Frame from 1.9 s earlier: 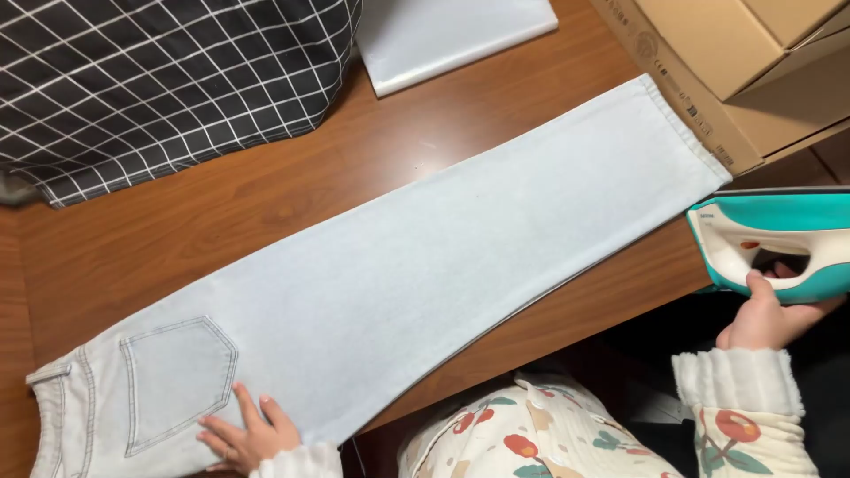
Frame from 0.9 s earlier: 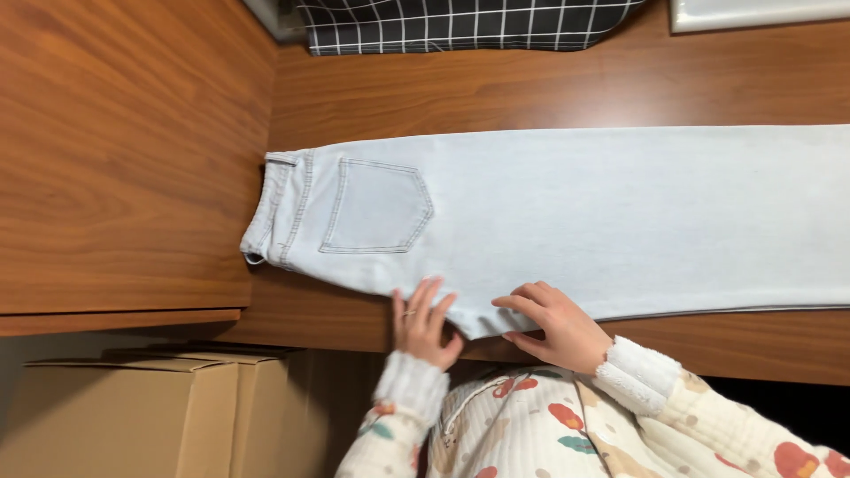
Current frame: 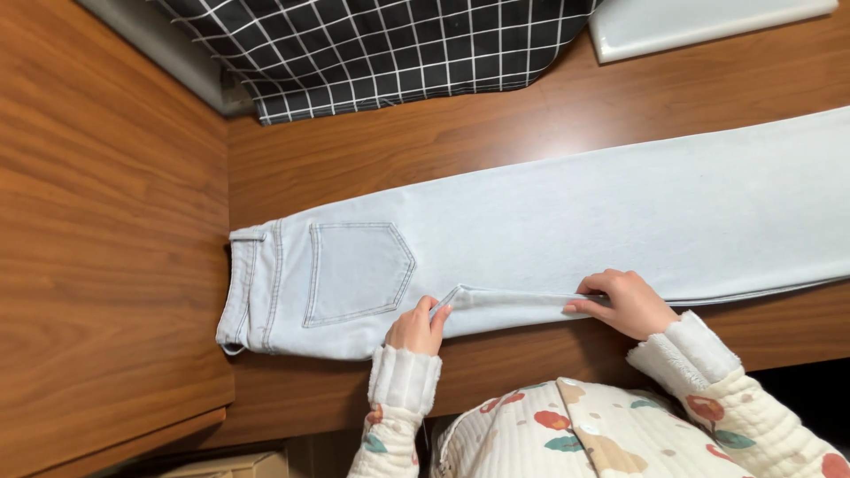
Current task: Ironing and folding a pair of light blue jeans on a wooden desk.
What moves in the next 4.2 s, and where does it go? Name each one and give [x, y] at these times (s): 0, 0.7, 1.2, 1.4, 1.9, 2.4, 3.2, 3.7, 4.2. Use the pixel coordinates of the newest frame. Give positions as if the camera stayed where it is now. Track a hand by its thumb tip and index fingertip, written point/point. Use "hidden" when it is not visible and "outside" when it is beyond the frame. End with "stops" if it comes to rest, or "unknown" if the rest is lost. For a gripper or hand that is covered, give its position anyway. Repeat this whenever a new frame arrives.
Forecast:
teal and white iron: hidden hidden hidden hidden hidden hidden outside outside [579, 313]
left hand: [449, 311]/[436, 312] [472, 291]/[455, 285] [465, 284]/[444, 253] [467, 286]/[442, 256] [470, 284]/[445, 254] [400, 309]/[383, 286] [460, 292]/[454, 291] [461, 287]/[455, 273] [444, 301]/[438, 305]
right hand: [569, 306]/[578, 305] [560, 298]/[574, 289] [493, 334]/[477, 302] [570, 325]/[562, 294] [498, 332]/[485, 296] [477, 329]/[462, 300] outside outside [588, 330]/[580, 322]

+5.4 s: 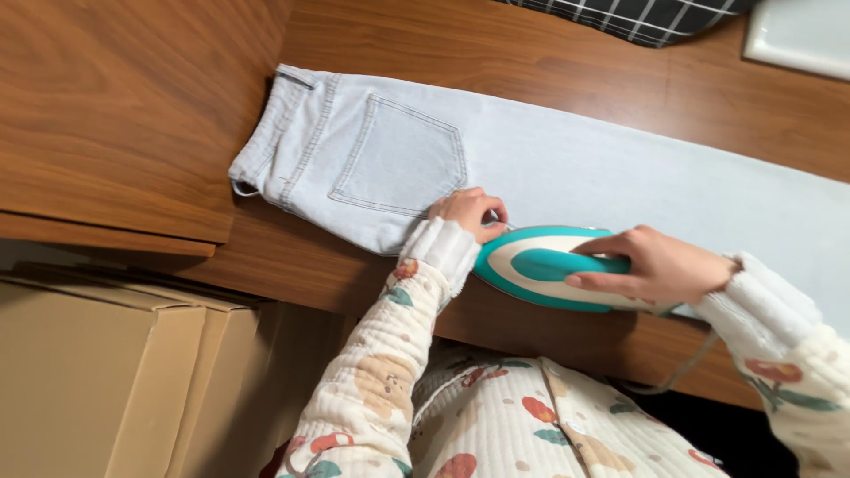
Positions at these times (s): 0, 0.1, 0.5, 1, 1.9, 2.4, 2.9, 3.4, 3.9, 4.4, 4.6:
teal and white iron: [574, 270] [582, 271] [672, 287] [707, 307] [571, 284] [578, 279] [573, 280] [524, 280] [630, 295] [623, 296] [676, 318]
left hand: [507, 228]/[502, 225] [502, 226]/[500, 225] [504, 228]/[499, 227] [500, 228]/[498, 229] [502, 229]/[501, 221] [423, 236]/[422, 236] [419, 254]/[407, 247] [408, 248]/[408, 245] [408, 249]/[407, 246] [405, 249]/[404, 248] [452, 255]/[454, 245]
right hand: [578, 285]/[569, 266] [594, 285]/[589, 266] [683, 303]/[684, 290] [724, 321]/[728, 322] [568, 297]/[563, 263] [586, 294]/[569, 254] [581, 290]/[562, 254] [519, 300]/[509, 261] [637, 300]/[623, 262] [623, 303]/[613, 271] [683, 330]/[667, 290]

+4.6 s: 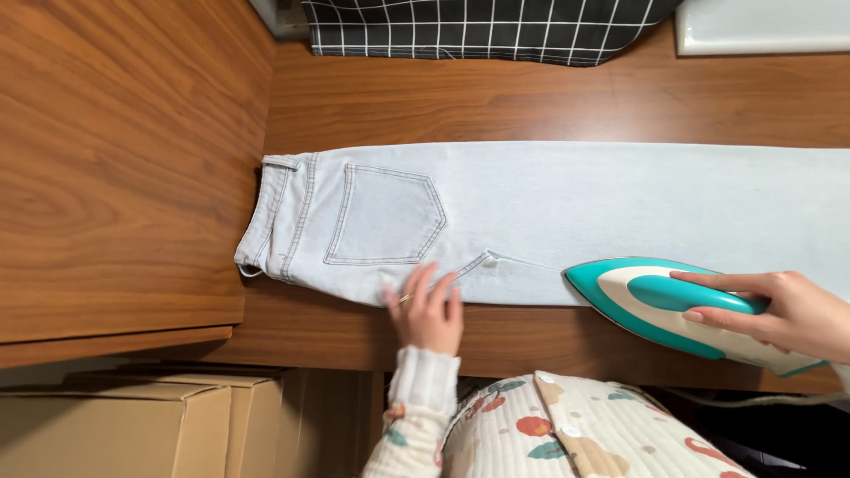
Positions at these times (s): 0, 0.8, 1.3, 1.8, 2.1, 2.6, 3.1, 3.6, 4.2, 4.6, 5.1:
teal and white iron: [684, 309] [754, 302] [625, 285] [654, 291] [635, 295] [569, 293] [634, 291] [565, 294] [634, 299] [593, 295] [687, 310]
left hand: [453, 288]/[453, 278] [495, 258]/[489, 255] [488, 256]/[485, 250] [481, 253]/[480, 254] [482, 252]/[480, 254] [482, 252]/[480, 254] [483, 255]/[481, 253] [478, 254]/[475, 255] [484, 255]/[484, 252] stops
right hand: [692, 320]/[669, 282] [766, 307]/[740, 277] [616, 301]/[596, 265] [655, 306]/[633, 271] [632, 307]/[611, 271] [560, 308]/[545, 271] [628, 309]/[607, 275] [555, 313]/[540, 274] [627, 322]/[604, 283] [570, 321]/[565, 279] [689, 332]/[678, 293]

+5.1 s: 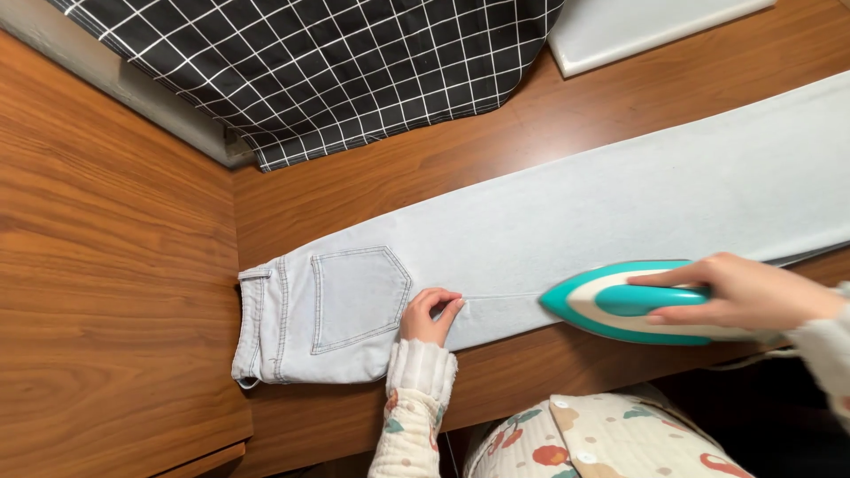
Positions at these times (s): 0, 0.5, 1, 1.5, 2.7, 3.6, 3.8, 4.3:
teal and white iron: [644, 303] [530, 328] [561, 319] [525, 334] [570, 321] [542, 327] [638, 309] [559, 314]
left hand: [464, 302]/[460, 299] [433, 334]/[428, 329] [404, 365]/[401, 358] stops
right hand: [650, 324]/[634, 288] [516, 359]/[510, 318] [563, 340]/[542, 308] [512, 359]/[511, 323] [569, 334]/[553, 300] [536, 353]/[518, 316] [640, 315]/[628, 289] [567, 341]/[541, 299]

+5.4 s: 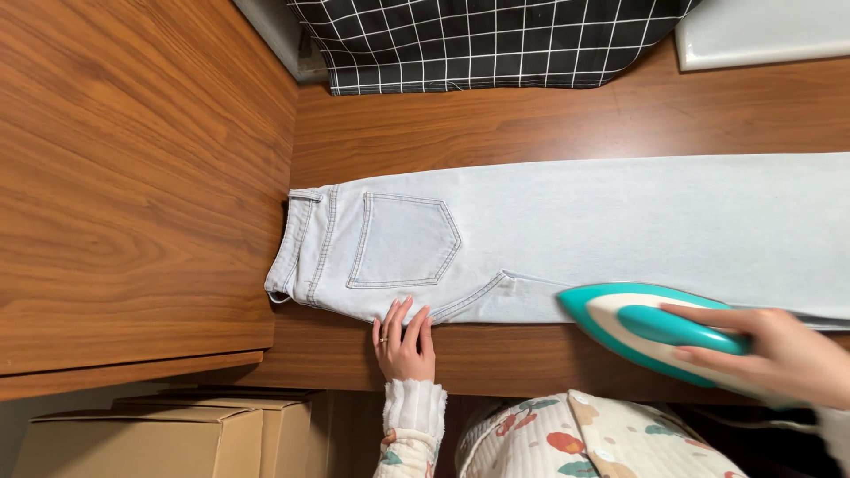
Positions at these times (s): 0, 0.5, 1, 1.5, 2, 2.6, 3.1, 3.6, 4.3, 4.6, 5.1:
teal and white iron: [671, 335] [524, 316] [603, 328] [502, 316] [718, 339] [622, 323] [661, 325] [723, 305] [714, 292] [770, 306] [620, 314]
left hand: [427, 318]/[429, 310] [429, 317]/[427, 310] [430, 315]/[428, 308] [431, 315]/[420, 312] [468, 304]/[461, 293] [496, 277]/[482, 280] [505, 279]/[497, 268] [503, 280]/[494, 272] [501, 282]/[493, 274] [504, 277]/[495, 277] [507, 277]/[495, 275]
right hand: [682, 360]/[658, 310] [516, 323]/[505, 284] [610, 348]/[597, 308] [498, 326]/[488, 285] [718, 336]/[703, 294] [614, 345]/[592, 301] [633, 351]/[621, 308] [685, 346]/[675, 304] [653, 334]/[640, 294] [734, 331]/[709, 292] [546, 348]/[530, 310]

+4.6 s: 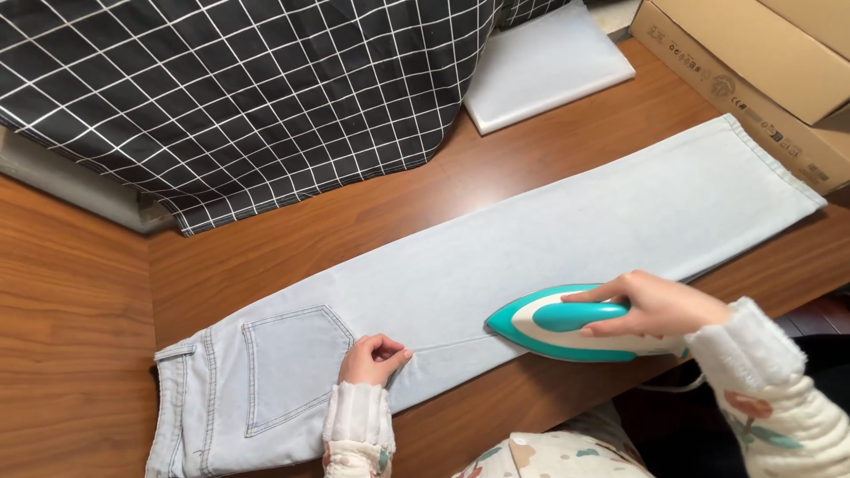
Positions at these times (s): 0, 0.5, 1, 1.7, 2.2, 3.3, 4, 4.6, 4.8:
light blue jeans: [475, 285] [475, 285] [475, 285] [475, 285] [475, 285] [475, 285] [476, 290] [497, 277] [496, 278]
teal and white iron: [578, 323] [473, 380] [664, 321] outside outside [846, 260] hidden hidden hidden
left hand: [410, 353]/[402, 356] [412, 352]/[402, 354] [410, 354]/[398, 357] [406, 356]/[393, 359] [399, 357]/[388, 358] [261, 406]/[241, 405] [234, 417]/[205, 463] [410, 390]/[397, 358] [403, 392]/[390, 358]
right hand: [587, 336]/[563, 307] [454, 419]/[431, 384] [667, 341]/[665, 325] outside [847, 267]/outside [552, 327]/[550, 326] [428, 404]/[403, 386] [433, 403]/[420, 389] [434, 400]/[417, 388]

